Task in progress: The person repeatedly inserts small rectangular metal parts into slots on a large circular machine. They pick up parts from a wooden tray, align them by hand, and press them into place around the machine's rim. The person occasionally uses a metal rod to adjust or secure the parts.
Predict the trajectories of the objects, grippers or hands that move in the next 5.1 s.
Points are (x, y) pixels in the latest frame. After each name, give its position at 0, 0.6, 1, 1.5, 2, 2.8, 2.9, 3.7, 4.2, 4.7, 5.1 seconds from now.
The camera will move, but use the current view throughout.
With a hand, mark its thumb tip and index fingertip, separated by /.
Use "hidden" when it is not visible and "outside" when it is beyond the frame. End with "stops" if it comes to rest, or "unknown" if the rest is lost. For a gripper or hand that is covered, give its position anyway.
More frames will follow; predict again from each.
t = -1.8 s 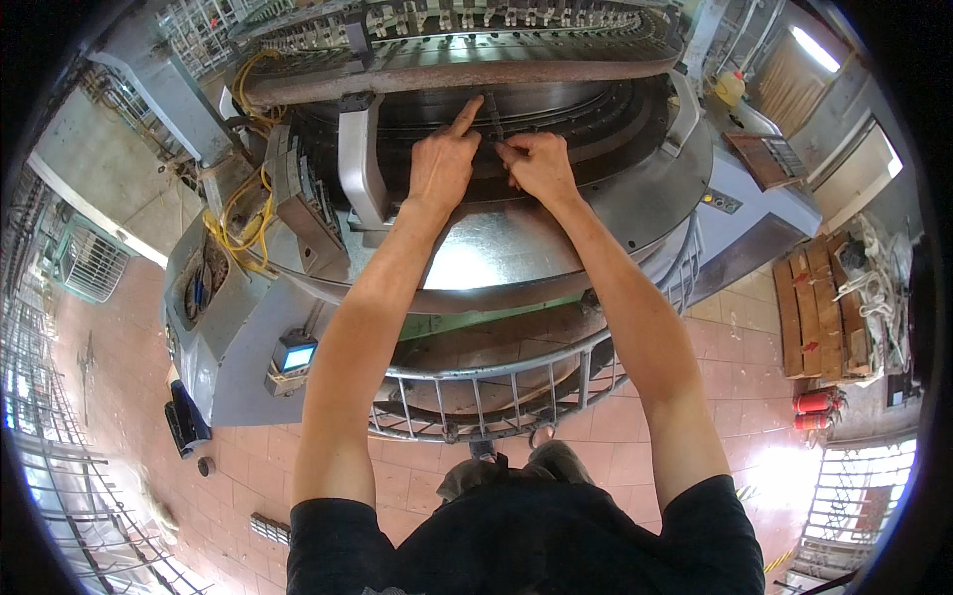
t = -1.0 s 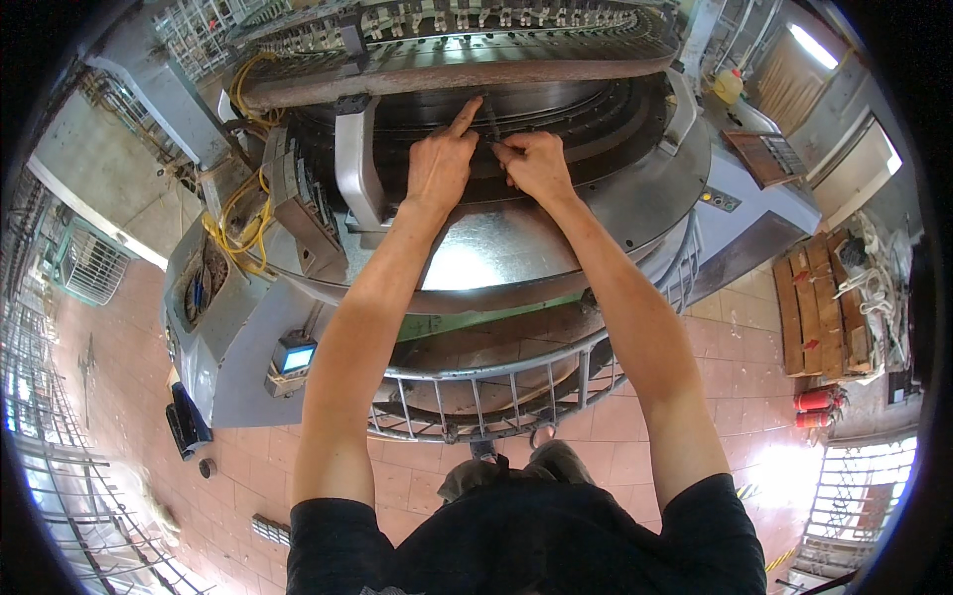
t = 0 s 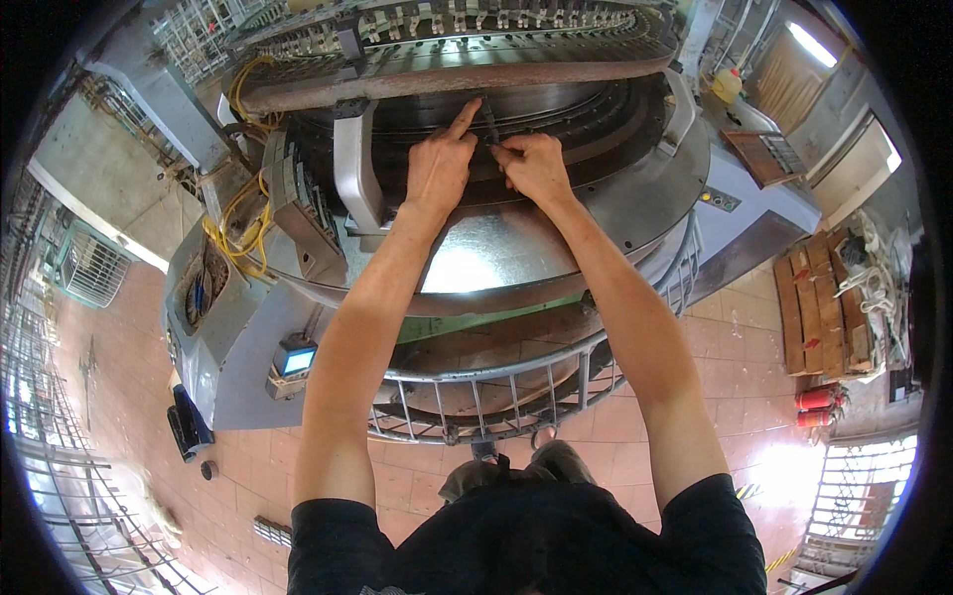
thin bunch of metal needles: (491, 123) (490, 125) (483, 129) (485, 137) (483, 141) hidden hidden hidden hidden hidden hidden
thin bunch of metal needles: hidden hidden hidden hidden hidden hidden hidden (453, 162) (483, 145) (504, 134) (504, 133)
left hand: (450, 160)/(464, 147) (453, 151)/(468, 137) (435, 137)/(480, 95) (439, 137)/(482, 106) (441, 149)/(481, 115) (437, 128)/(467, 89) (437, 132)/(463, 98) (452, 145)/(455, 138) (475, 127)/(471, 122) (456, 138)/(470, 128) (458, 155)/(476, 137)
right hand: (495, 149)/(498, 156) (493, 148)/(498, 151) (483, 154)/(496, 159) (489, 166)/(497, 169) (495, 170)/(499, 170) (472, 121)/(487, 122) (473, 121)/(494, 123) (477, 111)/(470, 110) (491, 169)/(495, 176) (507, 158)/(509, 163) (507, 157)/(509, 160)

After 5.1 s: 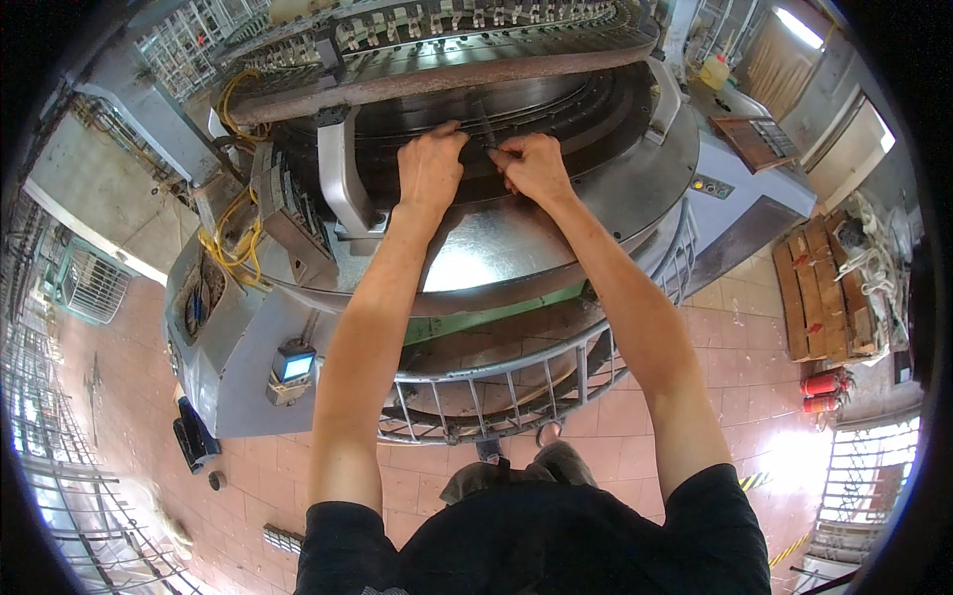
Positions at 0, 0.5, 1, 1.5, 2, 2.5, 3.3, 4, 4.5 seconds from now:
left hand: (444, 156)/(461, 137) (447, 158)/(463, 139) (446, 157)/(465, 139) (449, 158)/(465, 142) (451, 156)/(468, 145) (452, 158)/(468, 146) (453, 158)/(468, 147) (436, 145)/(475, 100) (438, 136)/(475, 99)

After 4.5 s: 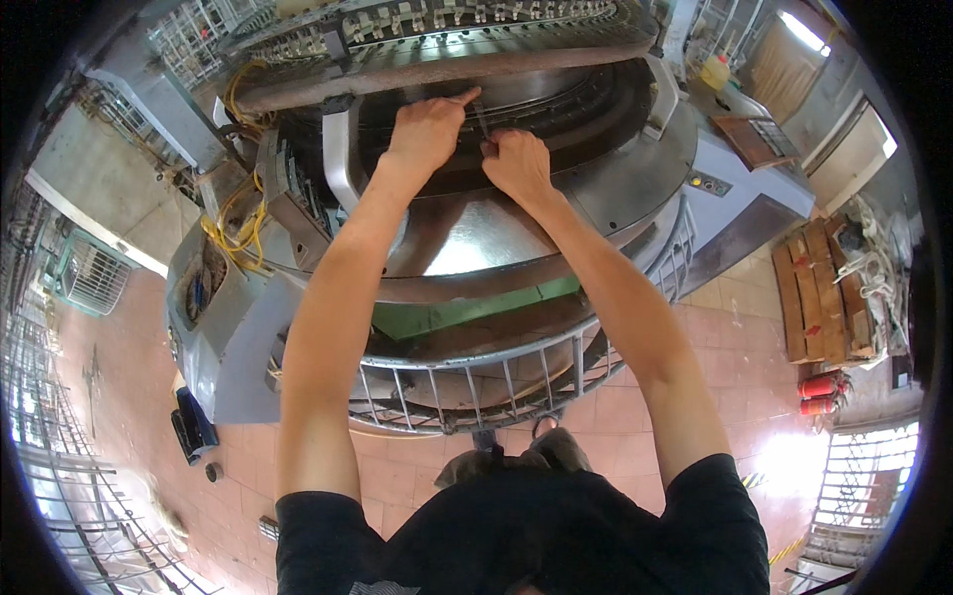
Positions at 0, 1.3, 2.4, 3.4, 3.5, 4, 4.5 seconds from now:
left hand: (439, 128)/(476, 92) (436, 116)/(469, 75) (425, 123)/(458, 90) (469, 136)/(471, 121) (472, 135)/(480, 118) (471, 141)/(483, 127) (471, 142)/(483, 127)
right hand: (489, 150)/(496, 152) (469, 114)/(490, 116) (469, 109)/(461, 105) (507, 143)/(510, 143) stops

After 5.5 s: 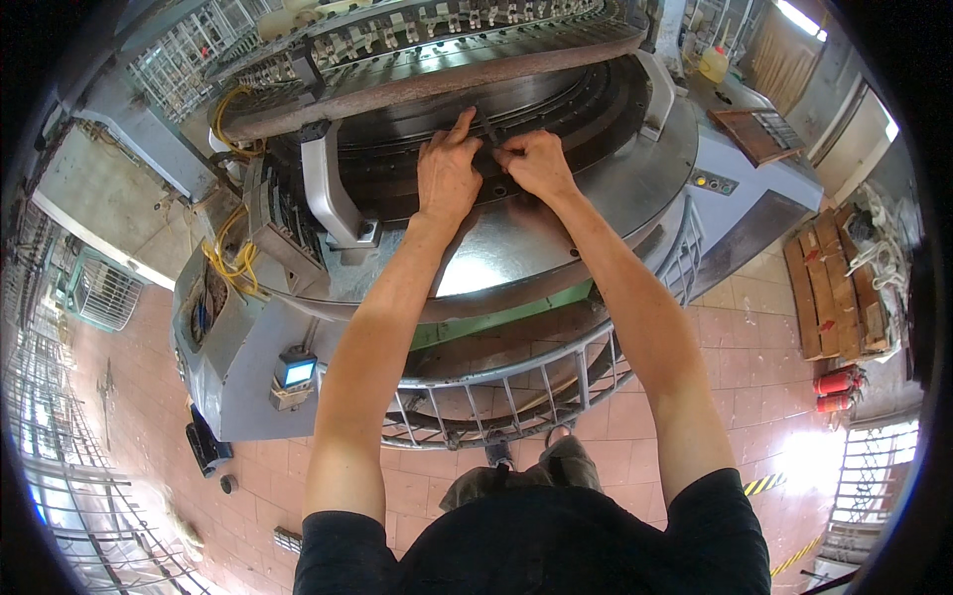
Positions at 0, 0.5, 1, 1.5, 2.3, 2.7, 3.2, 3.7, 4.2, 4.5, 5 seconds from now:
left hand: (462, 163)/(475, 146) (465, 162)/(474, 154) (460, 166)/(466, 158) (459, 157)/(457, 159) (454, 151)/(470, 112) (452, 145)/(470, 108) (450, 137)/(468, 92) (431, 152)/(444, 132) (438, 154)/(445, 150) (437, 157)/(442, 157) (435, 161)/(441, 158)
right hand: (497, 154)/(500, 152) (500, 153)/(501, 152) (499, 155)/(499, 153) (495, 163)/(497, 159) (495, 168)/(501, 168) (493, 160)/(501, 163) (483, 135)/(488, 136) (465, 120)/(490, 123) (473, 116)/(463, 113) (464, 118)/(454, 114) (474, 118)/(465, 113)

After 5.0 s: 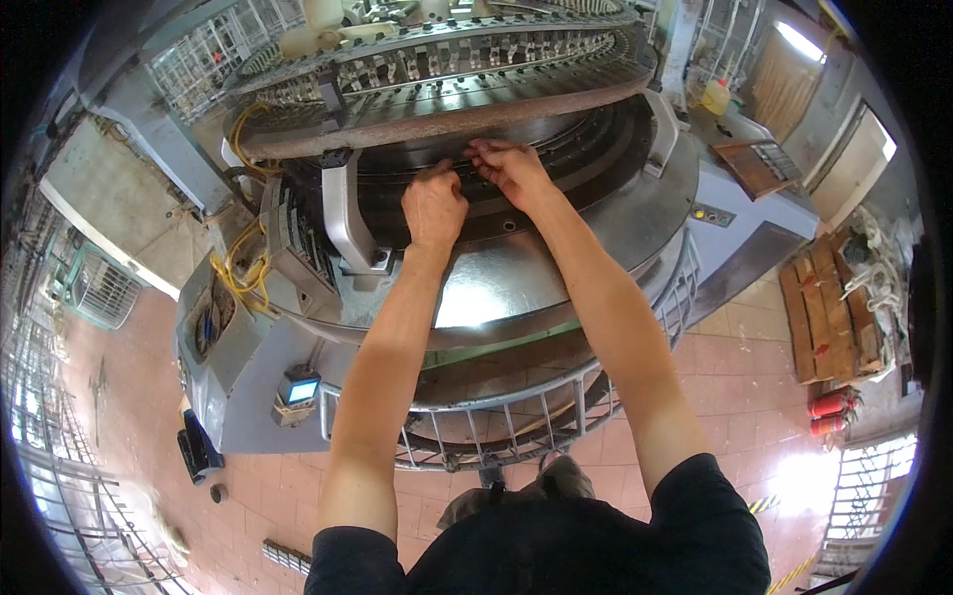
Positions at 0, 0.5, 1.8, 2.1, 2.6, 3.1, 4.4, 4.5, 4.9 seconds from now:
left hand: (447, 191)/(453, 188) (541, 208)/(541, 171) (754, 152)/(771, 147) (751, 152)/(768, 152) (752, 154)/(768, 156) (754, 157)/(769, 159) (767, 146)/(761, 147) (769, 141)/(763, 147) (774, 145)/(774, 152)
right hand: (486, 150)/(477, 144) (573, 281)/(583, 245) (793, 243)/(795, 240) (792, 240)/(792, 237) (788, 239)/(787, 239) (788, 240)/(788, 240) (778, 173)/(774, 173) stops

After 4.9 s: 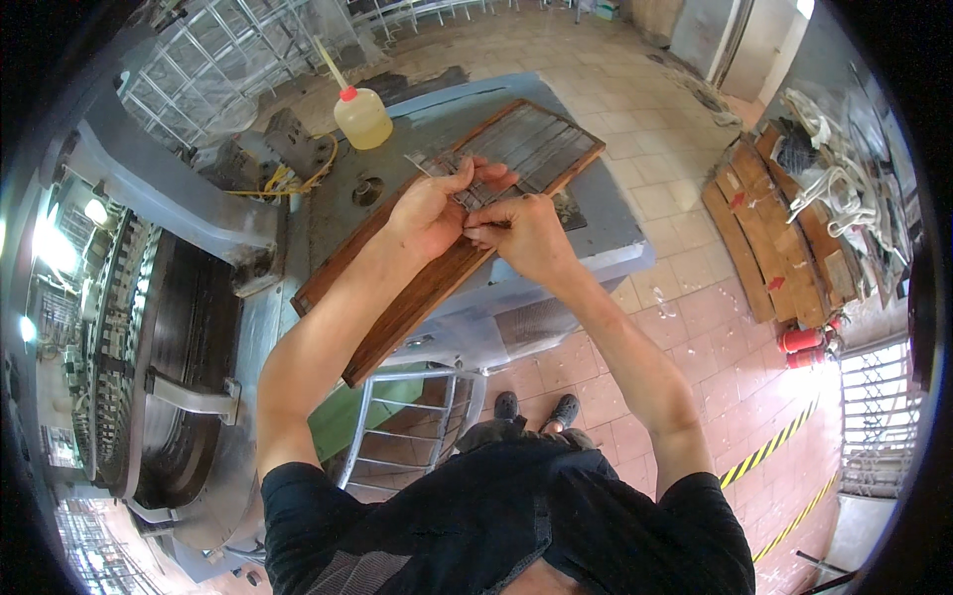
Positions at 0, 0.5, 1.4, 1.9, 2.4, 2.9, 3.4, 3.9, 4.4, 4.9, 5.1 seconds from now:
wide stack of metal needles: (450, 178) (373, 191) (440, 409) (506, 526) outside outside outside outside (304, 593) (278, 593) (278, 593)
air blow gun with metal rod nozzle: hidden hidden (407, 502) (407, 502) (407, 502) (407, 502) (407, 502) (407, 502) (432, 459) (355, 575) (340, 590)
left hand: (464, 155)/(480, 163) (386, 175)/(396, 177) (455, 385)/(464, 376) (525, 528)/(532, 518) outside outside outside outside (304, 594)/(298, 580) (280, 590)/(272, 582) (277, 589)/(270, 583)
right hand: (476, 230)/(470, 220) (474, 227)/(470, 190) (509, 429)/(483, 419) (490, 518)/(465, 499) outside/(406, 584) outside outside outside/(318, 588) (438, 467)/(438, 459) (352, 581)/(351, 572) outside/(347, 593)

